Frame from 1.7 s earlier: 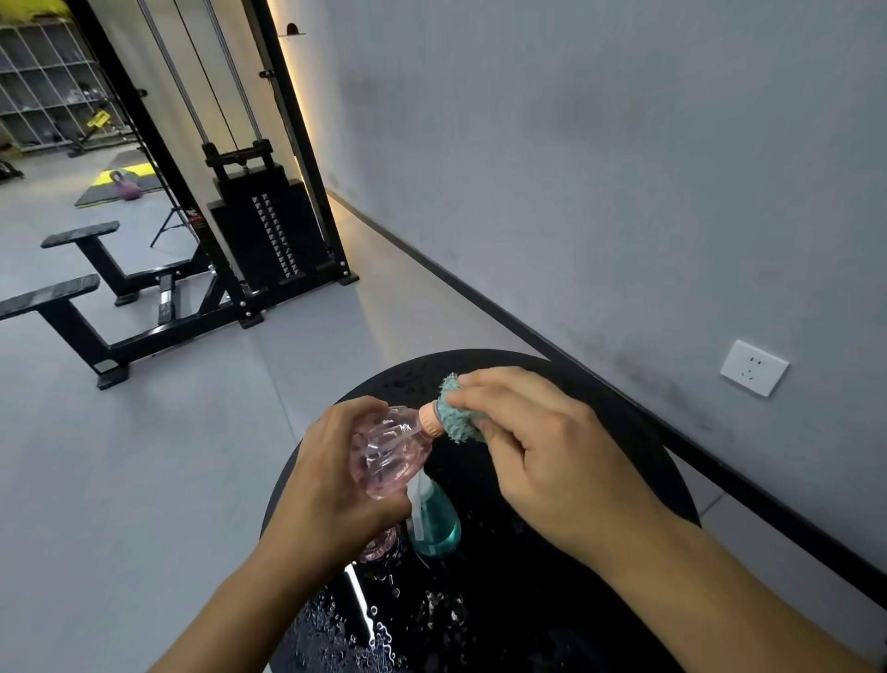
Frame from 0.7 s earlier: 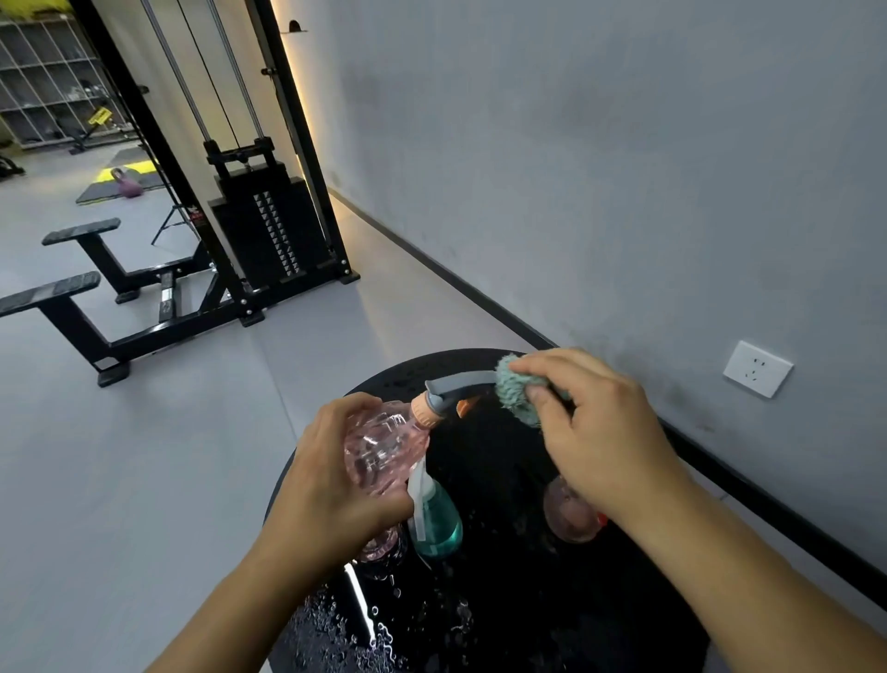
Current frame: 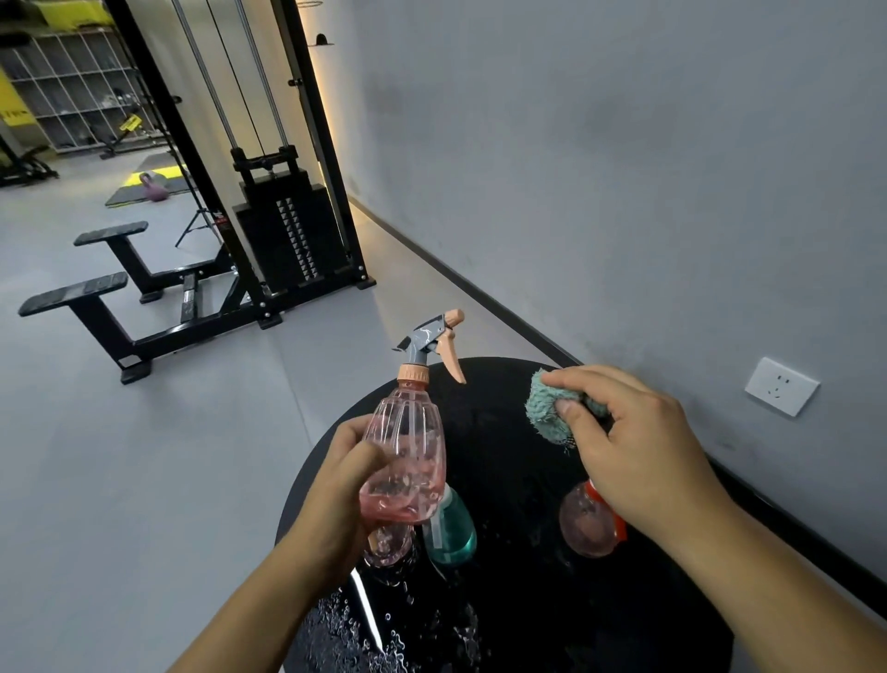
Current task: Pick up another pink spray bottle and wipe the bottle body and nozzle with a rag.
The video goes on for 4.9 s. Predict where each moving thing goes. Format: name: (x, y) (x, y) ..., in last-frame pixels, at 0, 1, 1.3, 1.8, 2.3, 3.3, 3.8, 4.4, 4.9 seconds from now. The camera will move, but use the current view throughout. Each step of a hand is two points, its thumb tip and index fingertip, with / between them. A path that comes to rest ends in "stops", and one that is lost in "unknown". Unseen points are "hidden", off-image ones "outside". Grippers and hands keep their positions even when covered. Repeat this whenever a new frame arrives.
pink spray bottle with grey nozzle: (406, 444) (413, 435) (426, 436) (468, 466) (480, 494) (481, 494) (479, 490) (486, 499) (485, 503)
teal rag: (553, 407) (549, 411) (554, 406) (550, 395) (548, 419) (563, 418) (561, 415) (570, 403) (534, 421)
left hand: (402, 462)/(401, 429) (418, 450)/(432, 439) (407, 432)/(432, 421) (469, 503)/(468, 447) (479, 526)/(472, 450) (476, 526)/(472, 449) (476, 521)/(471, 446) (478, 537)/(478, 459) (489, 545)/(482, 460)
right hand: (568, 406)/(544, 381) (563, 410)/(540, 387) (569, 405)/(545, 381) (565, 397)/(547, 366) (559, 422)/(538, 396) (572, 419)/(555, 395) (566, 415)/(557, 393) (577, 404)/(565, 380) (541, 430)/(528, 405)

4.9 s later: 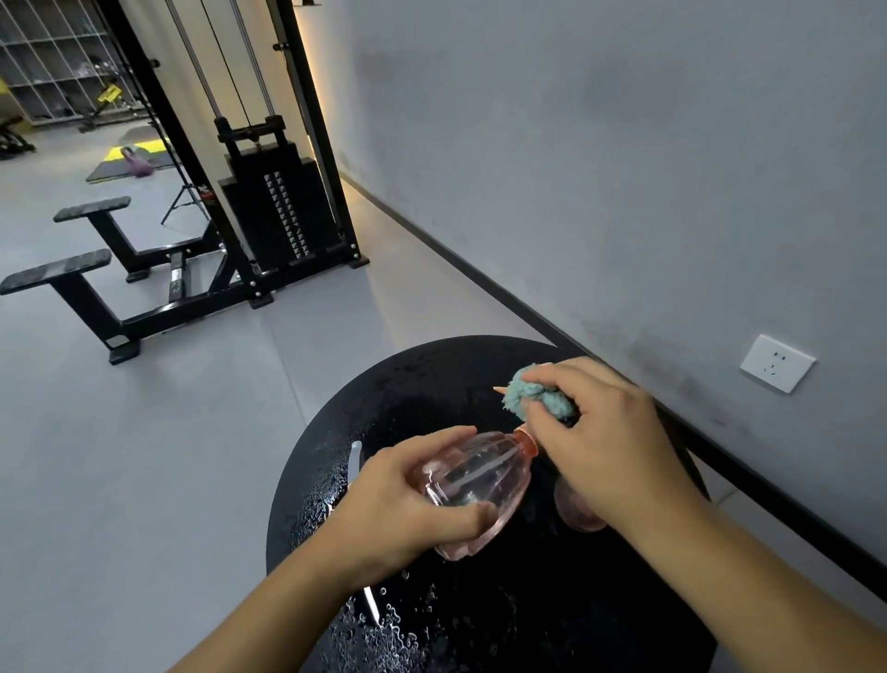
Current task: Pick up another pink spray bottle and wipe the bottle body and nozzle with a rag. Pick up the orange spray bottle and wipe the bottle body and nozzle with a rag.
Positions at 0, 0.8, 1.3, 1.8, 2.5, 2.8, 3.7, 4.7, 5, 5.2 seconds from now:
pink spray bottle with grey nozzle: (481, 479) (482, 476) (473, 444) (479, 416) (527, 475) (520, 480) (512, 489) stops
spray bottle with orange and white nozzle: (575, 508) (575, 508) (575, 508) (575, 508) (575, 508) (575, 508) (575, 508) (599, 488) (599, 496) (603, 500)
teal rag: (532, 395) (537, 390) (579, 382) (618, 397) (687, 432) (675, 423) (661, 427) (721, 439) (722, 428) (725, 427)
left hand: (485, 520)/(478, 436) (494, 521)/(481, 425) (489, 506)/(447, 395) (507, 467)/(465, 397) (579, 507)/(524, 459) (559, 502)/(504, 457) (535, 526)/(494, 500) (606, 495)/(580, 440) (609, 478)/(604, 459) (622, 493)/(607, 461)
right hand: (539, 404)/(525, 379) (543, 395)/(532, 371) (589, 375)/(586, 363) (627, 391)/(620, 372) (694, 418)/(687, 400) (682, 412)/(677, 394) (667, 418)/(661, 400) (729, 425)/(720, 407) (733, 414)/(724, 397) (735, 414)/(726, 394)

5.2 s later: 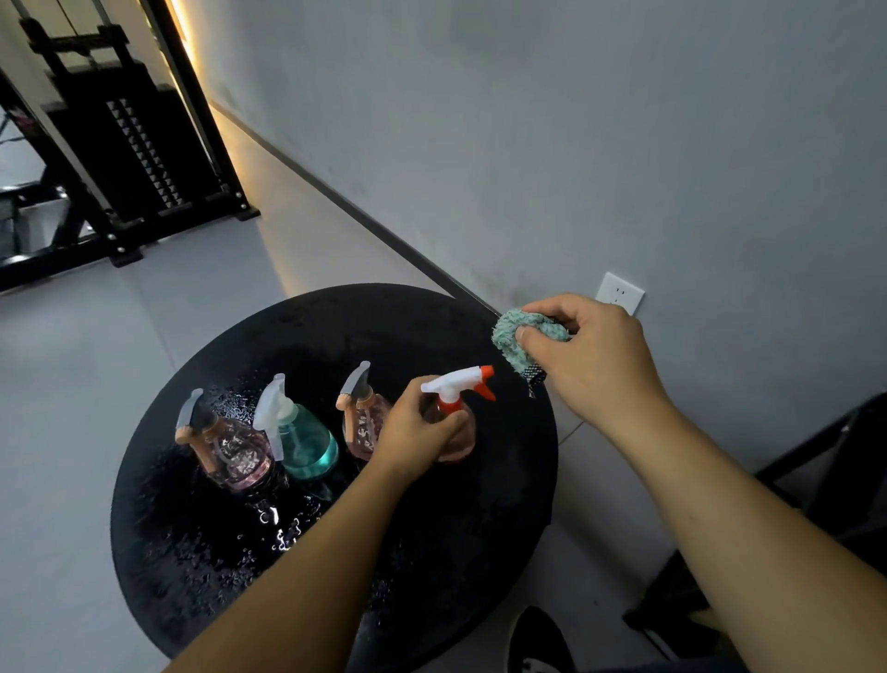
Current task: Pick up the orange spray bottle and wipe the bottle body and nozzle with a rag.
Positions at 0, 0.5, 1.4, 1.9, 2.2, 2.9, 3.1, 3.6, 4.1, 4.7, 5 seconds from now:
spray bottle with orange and white nozzle: (452, 423) (449, 425) (333, 341) (255, 338) (227, 346) (238, 343) (248, 331) (254, 344) (250, 329) (243, 317) (254, 343)
teal rag: (523, 339) (524, 341) (445, 299) (267, 277) (219, 293) (251, 300) (298, 297) (267, 302) (289, 299) (316, 293) (271, 297)
left hand: (462, 413)/(450, 386) (451, 402)/(456, 386) (269, 288)/(285, 279) (156, 292)/(192, 280) (124, 297)/(165, 287) (156, 287)/(194, 275) (157, 284)/(196, 273) (176, 292)/(213, 284) (162, 287)/(198, 277) (146, 280)/(179, 279) (176, 289)/(195, 289)
right hand: (529, 326)/(525, 310) (531, 326)/(528, 312) (449, 285)/(445, 268) (276, 274)/(266, 242) (220, 294)/(220, 256) (244, 304)/(239, 273) (286, 292)/(283, 266) (269, 303)/(257, 277) (289, 297)/(281, 280) (310, 282)/(308, 269) (268, 305)/(261, 279)

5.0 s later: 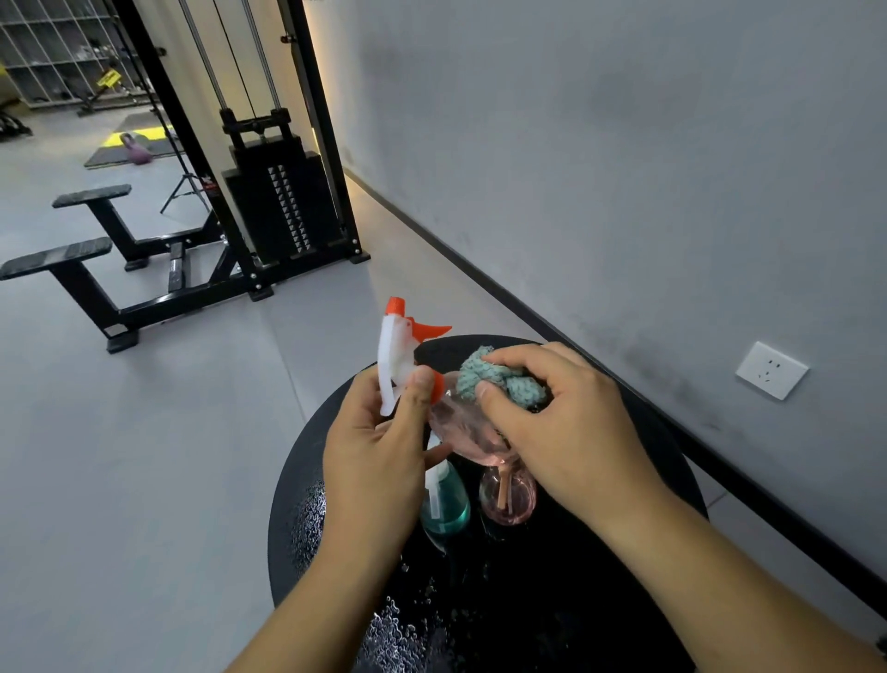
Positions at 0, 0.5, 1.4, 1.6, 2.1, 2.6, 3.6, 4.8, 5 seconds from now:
spray bottle with orange and white nozzle: (467, 418) (464, 402) (453, 398) (462, 398) (477, 402) (474, 411) (465, 387) (473, 398) (447, 404)
teal rag: (493, 379) (523, 379) (517, 371) (523, 373) (529, 368) (500, 377) (534, 370) (535, 368) (508, 377)
left hand: (422, 370)/(428, 367) (405, 364)/(412, 375) (377, 361)/(394, 371) (395, 367)/(409, 369) (424, 375)/(429, 365) (439, 380)/(437, 362) (402, 369)/(417, 362) (407, 364)/(417, 361) (397, 359)/(400, 364)
right hand: (489, 386)/(486, 362) (517, 371)/(515, 358) (513, 366)/(512, 349) (517, 364)/(516, 347) (524, 363)/(522, 341) (496, 384)/(488, 359) (529, 364)/(526, 348) (527, 359)/(527, 343) (504, 374)/(501, 356)

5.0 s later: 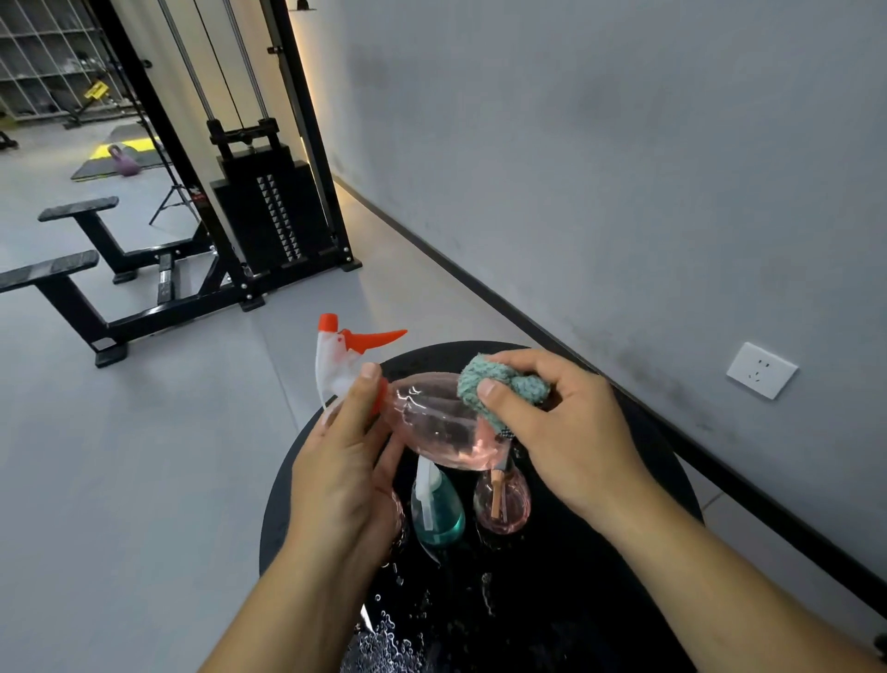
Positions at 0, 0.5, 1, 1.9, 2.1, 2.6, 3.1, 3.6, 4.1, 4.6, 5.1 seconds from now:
spray bottle with orange and white nozzle: (435, 415) (435, 411) (447, 403) (446, 396) (449, 398) (458, 397) (467, 415) (463, 411) (456, 410) (446, 410) (444, 404)
teal rag: (496, 387) (502, 387) (508, 383) (511, 384) (512, 385) (501, 389) (491, 392) (514, 401) (486, 403) (469, 402) (480, 403)
left hand: (383, 371)/(387, 376) (377, 382)/(396, 382) (390, 363)/(415, 381) (382, 394)/(400, 395) (386, 375)/(414, 388) (425, 376)/(428, 378) (448, 387)/(452, 381) (424, 382)/(423, 384) (418, 379)/(424, 384) (405, 376)/(415, 384) (379, 384)/(404, 395)
right hand: (492, 384)/(488, 365) (499, 381)/(496, 362) (505, 376)/(502, 357) (507, 378)/(504, 358) (508, 377)/(505, 358) (497, 396)/(491, 371) (486, 403)/(477, 375) (510, 406)/(497, 386) (497, 421)/(475, 397) (492, 423)/(462, 400) (500, 423)/(474, 395)

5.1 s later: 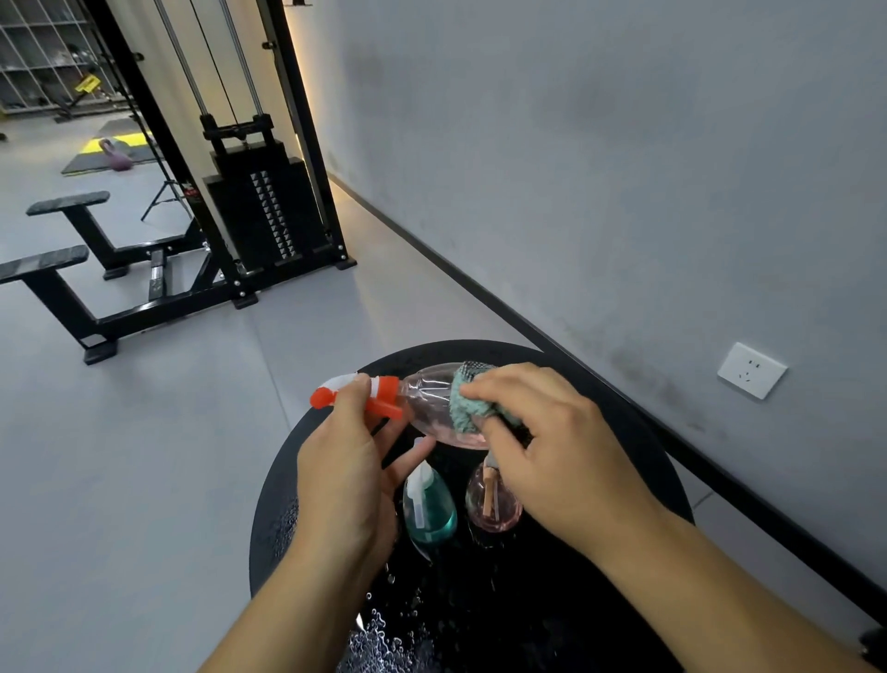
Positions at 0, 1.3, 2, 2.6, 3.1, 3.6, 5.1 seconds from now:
spray bottle with orange and white nozzle: (435, 401) (437, 403) (435, 404) (441, 406) (431, 405) (434, 420) (447, 418)
teal rag: (471, 400) (473, 409) (453, 413) (480, 422) (472, 422) (451, 422) (492, 413)
left hand: (370, 380)/(395, 391) (376, 392)/(407, 393) (391, 392)/(416, 393) (369, 380)/(397, 382) (355, 384)/(389, 384) (390, 393)/(425, 401) (368, 383)/(401, 389)
right hand: (491, 420)/(465, 391) (488, 431)/(463, 404) (473, 434)/(453, 409) (492, 445)/(474, 417) (492, 446)/(468, 418) (475, 448)/(451, 415) (500, 422)/(480, 396)

